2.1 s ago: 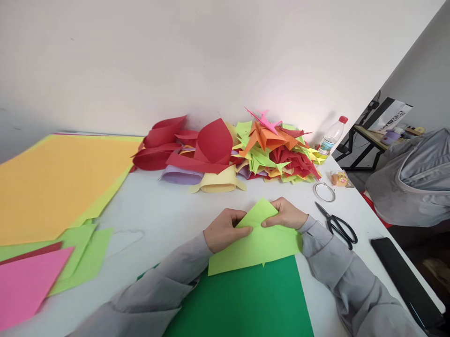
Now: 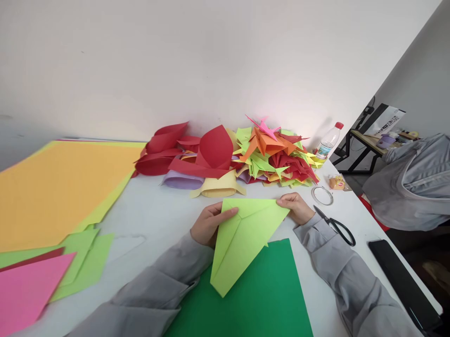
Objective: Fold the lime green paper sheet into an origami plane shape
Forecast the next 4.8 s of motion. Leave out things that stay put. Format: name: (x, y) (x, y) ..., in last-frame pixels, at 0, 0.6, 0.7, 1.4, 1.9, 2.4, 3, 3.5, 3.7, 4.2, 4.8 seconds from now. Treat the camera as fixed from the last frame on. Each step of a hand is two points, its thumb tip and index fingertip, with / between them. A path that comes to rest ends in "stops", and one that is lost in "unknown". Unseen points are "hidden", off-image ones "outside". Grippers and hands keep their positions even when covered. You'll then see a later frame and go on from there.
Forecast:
lime green folded paper: (243, 234) (247, 217) (250, 216) (262, 213) (259, 220) (246, 270) (252, 271) (251, 271) (253, 268) stops
left hand: (243, 210)/(244, 209) (237, 202)/(239, 198) (239, 203)/(240, 198) (243, 210)/(245, 206) (241, 207)/(241, 195) (248, 235)/(255, 222) (250, 252)/(258, 227) (251, 247)/(255, 225) (251, 247)/(256, 219) (250, 247)/(255, 217) (251, 249)/(250, 213)
right hand: (276, 202)/(277, 209) (269, 212)/(265, 200) (264, 220)/(260, 207) (271, 211)/(269, 204) (272, 222)/(267, 219) (275, 228)/(265, 220) (268, 236)/(263, 234) (257, 257)/(258, 238) (261, 244)/(261, 234) (258, 241)/(266, 240) (257, 235)/(262, 240)

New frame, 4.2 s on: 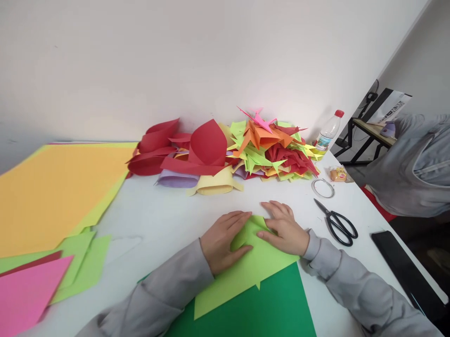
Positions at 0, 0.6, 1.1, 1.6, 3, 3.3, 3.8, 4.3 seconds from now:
lime green folded paper: (253, 262) (255, 263) (250, 273) (253, 274) stops
left hand: (249, 244)/(253, 213) (250, 245)/(248, 210) (248, 247)/(259, 218) (252, 252)/(261, 224) (253, 252)/(265, 228) (253, 251)/(265, 232) (251, 250)/(261, 231) (251, 249)/(261, 227)
right hand: (257, 237)/(265, 236) (255, 231)/(261, 236) (251, 243)/(259, 247) (253, 256)/(259, 241) (261, 258)/(263, 243) stops

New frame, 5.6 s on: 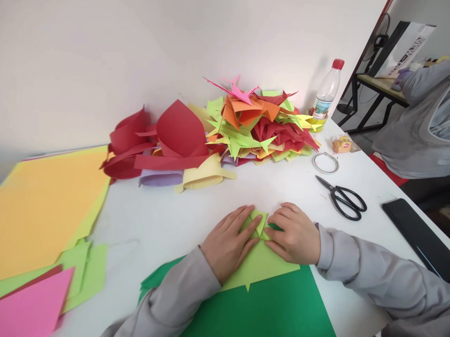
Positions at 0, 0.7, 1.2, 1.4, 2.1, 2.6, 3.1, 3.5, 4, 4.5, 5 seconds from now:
left hand: (254, 236)/(261, 217) (256, 232)/(261, 215) (258, 233)/(262, 216) (258, 234)/(262, 216) (248, 227)/(254, 212) (248, 228)/(251, 211) (254, 236)/(262, 217) (257, 239)/(261, 219) stops
right hand: (264, 242)/(266, 233) (264, 250)/(266, 242) (266, 240)/(274, 239) (264, 242)/(264, 236) (263, 242)/(263, 235) (263, 242)/(264, 235) (263, 242)/(272, 241) (264, 245)/(274, 246) (264, 246)/(274, 245) (263, 236)/(267, 229) (265, 226)/(269, 221)

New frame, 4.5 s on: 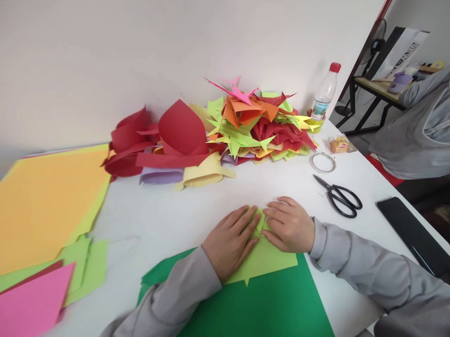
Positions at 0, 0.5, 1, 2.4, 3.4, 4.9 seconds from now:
left hand: (257, 237)/(262, 216) (257, 237)/(262, 217) (258, 249)/(266, 223) (244, 236)/(248, 204) (246, 239)/(259, 219) (253, 243)/(265, 225)
right hand: (261, 232)/(266, 226) (263, 223)/(268, 219) (267, 222)/(266, 222) (243, 230)/(251, 223) (258, 248)/(268, 254) (268, 216)/(275, 224)

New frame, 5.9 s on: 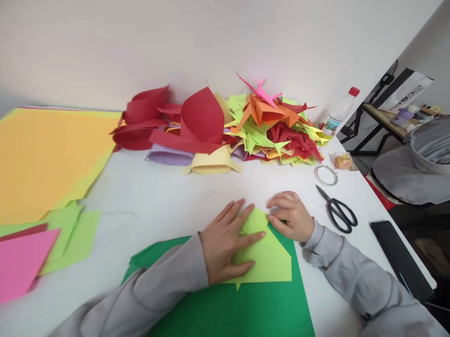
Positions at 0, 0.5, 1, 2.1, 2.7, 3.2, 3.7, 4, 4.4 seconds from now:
lime green folded paper: (258, 255) (257, 255) (257, 259) (251, 252) (251, 247) (260, 206) (258, 200) stops
left hand: (247, 259)/(267, 235) (244, 262)/(264, 240) (248, 261)/(263, 239) (239, 233)/(253, 214) (227, 240)/(254, 216) (238, 226)/(248, 215) stops
right hand: (270, 218)/(273, 225) (269, 218)/(272, 224) (258, 226)/(257, 220) (260, 227)/(262, 220) (262, 217)/(258, 208) (249, 242)/(247, 225) (249, 229)/(250, 226) (246, 232)/(249, 223) (245, 236)/(250, 222)

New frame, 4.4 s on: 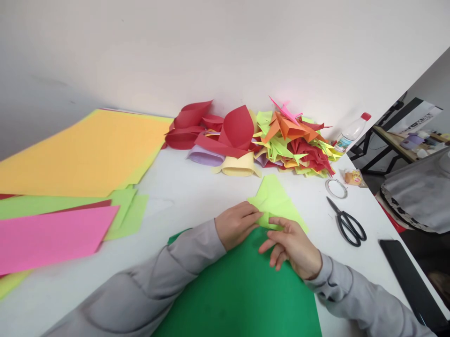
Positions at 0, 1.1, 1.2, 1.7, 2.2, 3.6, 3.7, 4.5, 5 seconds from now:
lime green folded paper: (276, 203) (288, 215) (289, 218) (277, 234) (265, 258) stops
left hand: (259, 223)/(265, 217) (250, 223)/(267, 216) (255, 229)/(269, 216) (256, 233)/(272, 219) (256, 224)/(268, 220) (259, 239)/(253, 233) (259, 238)/(254, 233) (258, 231)/(250, 232) (258, 231)/(246, 234)
right hand: (262, 233)/(264, 223) (249, 249)/(253, 232) (249, 251)/(251, 231) (273, 268)/(262, 230) (271, 221)/(268, 212) (271, 221)/(266, 207) stops

